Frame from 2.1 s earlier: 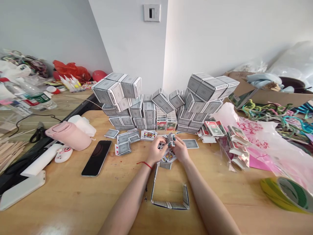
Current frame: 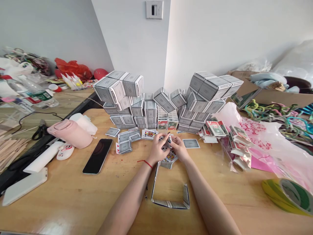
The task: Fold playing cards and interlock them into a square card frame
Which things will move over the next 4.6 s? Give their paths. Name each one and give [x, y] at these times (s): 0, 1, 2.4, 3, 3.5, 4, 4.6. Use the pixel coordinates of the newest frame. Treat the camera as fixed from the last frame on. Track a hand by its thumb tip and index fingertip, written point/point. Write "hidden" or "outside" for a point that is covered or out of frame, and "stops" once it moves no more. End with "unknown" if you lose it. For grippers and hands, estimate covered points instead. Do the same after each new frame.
right hand: [170, 142]/[170, 137] [170, 144]/[171, 138] [167, 146]/[175, 132] [171, 146]/[171, 135] [172, 146]/[169, 134] [171, 146]/[169, 134] [171, 143]/[167, 138]

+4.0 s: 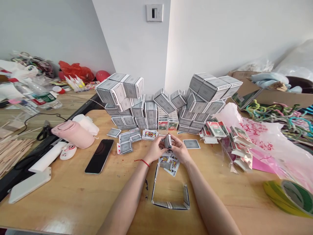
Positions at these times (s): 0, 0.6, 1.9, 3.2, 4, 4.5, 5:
left hand: [169, 149]/[167, 137] [166, 148]/[167, 138] [163, 148]/[168, 138] [161, 139]/[162, 140] [166, 141]/[167, 142] stops
right hand: [171, 147]/[169, 135] [171, 144]/[167, 138] [171, 143]/[171, 146] [170, 144]/[168, 141] [173, 140]/[170, 144] [171, 141]/[169, 146] [173, 141]/[171, 147]

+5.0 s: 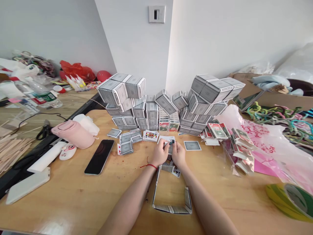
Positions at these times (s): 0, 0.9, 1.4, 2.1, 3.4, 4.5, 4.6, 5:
folded playing card with grey back: [169, 148] [169, 149] [160, 140] [161, 143] [163, 139] [164, 142] stops
left hand: [169, 144]/[168, 145] [168, 144]/[167, 152] [163, 139]/[161, 138] [164, 144]/[168, 139] [166, 142]/[163, 134] [169, 145]/[168, 143] [166, 141]/[165, 146] [166, 143]/[165, 146]
right hand: [174, 143]/[172, 148] [173, 142]/[172, 150] [182, 137]/[180, 145] [173, 145]/[176, 145] [177, 141]/[176, 145] [176, 141]/[175, 143] [176, 142]/[175, 144] [176, 141]/[175, 146]

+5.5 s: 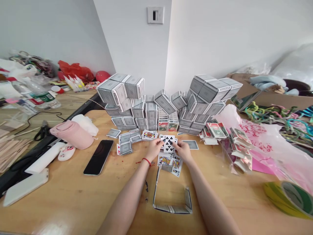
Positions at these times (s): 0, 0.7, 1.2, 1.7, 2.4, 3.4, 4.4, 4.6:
left hand: [165, 142]/[163, 147] [165, 142]/[163, 147] [164, 145]/[166, 144] [165, 146]/[167, 147] [168, 146]/[169, 144] [169, 146]/[166, 146] stops

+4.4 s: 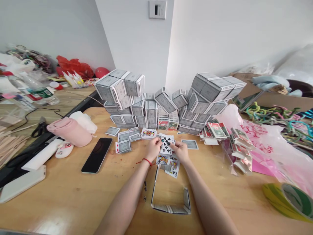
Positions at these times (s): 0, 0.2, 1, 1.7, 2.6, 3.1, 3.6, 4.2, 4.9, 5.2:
left hand: [163, 141]/[161, 146] [161, 140]/[163, 145] [159, 138]/[160, 144] [167, 143]/[168, 142] [160, 140]/[160, 144] [158, 139]/[159, 144] [159, 138]/[160, 144] [161, 139]/[162, 146] [168, 143]/[168, 139] [166, 141]/[167, 140]
right hand: [169, 144]/[173, 149] [169, 144]/[174, 150] [168, 144]/[168, 147] [170, 143]/[168, 148] [170, 141]/[167, 143] [168, 144]/[164, 143] [167, 144]/[166, 147] [168, 145]/[168, 146] [165, 145]/[164, 142] [164, 145]/[165, 148]

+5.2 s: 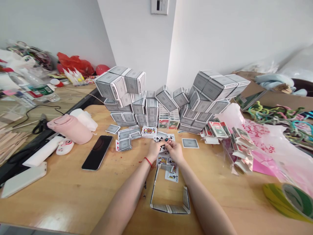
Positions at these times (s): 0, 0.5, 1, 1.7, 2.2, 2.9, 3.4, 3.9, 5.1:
right hand: [165, 143]/[165, 146] [167, 141]/[168, 145] [169, 142]/[168, 138] [171, 141]/[170, 140] [172, 140]/[170, 140] [170, 140]/[170, 142] [169, 141]/[170, 144] [168, 141]/[168, 144] [170, 141]/[169, 141]

